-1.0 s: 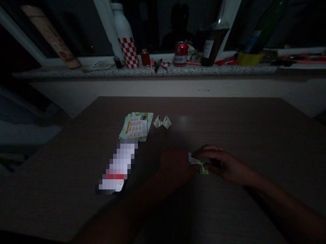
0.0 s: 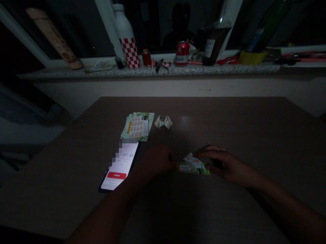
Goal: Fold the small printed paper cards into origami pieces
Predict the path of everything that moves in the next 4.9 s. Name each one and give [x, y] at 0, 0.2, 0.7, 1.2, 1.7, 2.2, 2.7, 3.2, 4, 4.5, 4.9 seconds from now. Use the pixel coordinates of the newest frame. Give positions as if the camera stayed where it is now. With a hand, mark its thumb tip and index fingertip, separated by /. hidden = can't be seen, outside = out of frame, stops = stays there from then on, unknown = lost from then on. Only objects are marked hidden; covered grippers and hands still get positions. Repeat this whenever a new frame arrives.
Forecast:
folded printed paper card: [194, 165] [194, 165] [196, 163] [199, 158] [198, 157] [196, 155] [197, 156] stops
left hand: [176, 165]/[173, 164] [179, 163]/[181, 159] [190, 165]/[188, 156] [197, 158]/[197, 157] [202, 160]/[201, 158] [197, 154]/[195, 158] [199, 155]/[196, 157] [200, 157]/[194, 151] [203, 158]/[194, 151] [202, 158]/[194, 151] [200, 157]/[193, 150]
right hand: [206, 166]/[194, 157] [207, 166]/[194, 153] [205, 166]/[192, 154] [202, 157]/[203, 148] [203, 160]/[205, 151] [207, 155]/[205, 152] [207, 155]/[205, 160] [207, 155]/[209, 166] [209, 158]/[218, 174] [210, 157]/[216, 174] unknown

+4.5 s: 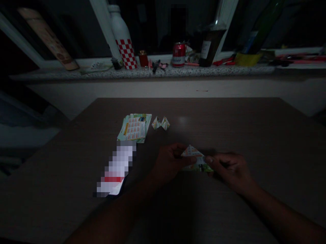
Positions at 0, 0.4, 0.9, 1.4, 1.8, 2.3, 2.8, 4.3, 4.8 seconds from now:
folded printed paper card: [195, 161] [195, 159] [196, 161] [200, 157] [206, 160] stops
left hand: [199, 160]/[191, 153] [197, 159]/[190, 151] [200, 164]/[194, 152] [194, 159]/[191, 148] [195, 159]/[192, 146] [193, 158]/[187, 155] [194, 157]/[193, 154] [197, 160]/[197, 164] [196, 158]/[195, 169]

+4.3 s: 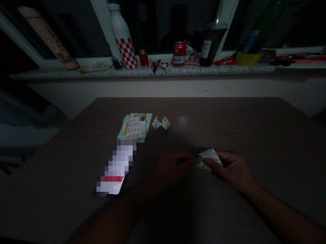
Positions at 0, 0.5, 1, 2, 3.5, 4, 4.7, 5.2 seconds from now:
folded printed paper card: [208, 159] [207, 159] [205, 158] [198, 162] [194, 159] stops
left hand: [198, 160]/[197, 164] [196, 158]/[195, 168] [193, 154]/[192, 163] [184, 169]/[187, 149] [189, 165]/[184, 167] [186, 163]/[185, 165] [186, 160]/[186, 161] [186, 157]/[184, 159]
right hand: [204, 160]/[201, 160] [204, 160]/[201, 161] [213, 151]/[202, 152] [203, 155]/[195, 146] [206, 167]/[194, 162] [204, 167]/[192, 163] [201, 162]/[192, 159] [200, 159]/[189, 154]

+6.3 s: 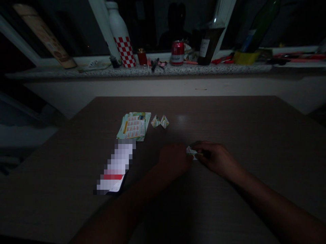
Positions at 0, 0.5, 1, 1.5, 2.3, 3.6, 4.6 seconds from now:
left hand: [192, 156]/[184, 155] [181, 157]/[177, 151] [178, 155]/[175, 154] [188, 156]/[185, 155] [188, 156]/[185, 155] [195, 154]/[193, 160] [201, 162]/[200, 163]
right hand: [199, 156]/[190, 151] [198, 156]/[191, 151] [198, 156]/[192, 151] [194, 155]/[190, 150] [207, 156]/[201, 149] [205, 155]/[203, 152] [204, 159]/[208, 169]

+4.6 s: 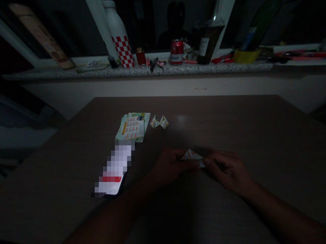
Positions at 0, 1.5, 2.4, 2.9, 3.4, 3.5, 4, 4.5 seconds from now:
folded printed paper card: [193, 158] [194, 162] [198, 162] [195, 162] [191, 165] [191, 165] [192, 172] [193, 174]
left hand: [201, 164]/[200, 165] [199, 159]/[194, 161] [195, 165]/[198, 156] [195, 163]/[193, 164] [197, 164]/[190, 168] [198, 163]/[191, 168] [198, 169]/[196, 171] [197, 170]/[198, 172]
right hand: [205, 161]/[209, 171] [202, 160]/[208, 171] [208, 160]/[203, 161] [204, 162]/[206, 171] [200, 165]/[201, 172] [199, 165]/[201, 172] [203, 167]/[210, 166] [203, 167]/[203, 170]

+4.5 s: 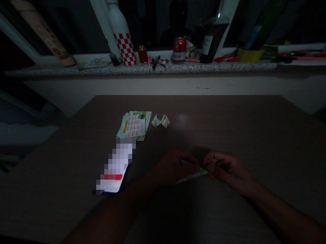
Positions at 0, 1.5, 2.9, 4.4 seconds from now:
folded printed paper card: [195, 174] [198, 165] [194, 147] [209, 165]
left hand: [199, 169]/[200, 172] [199, 166]/[200, 168] [185, 148]/[185, 147] [197, 159]/[196, 152]
right hand: [205, 167]/[205, 170] [207, 166]/[208, 169] [206, 151]/[207, 154] [207, 161]/[211, 162]

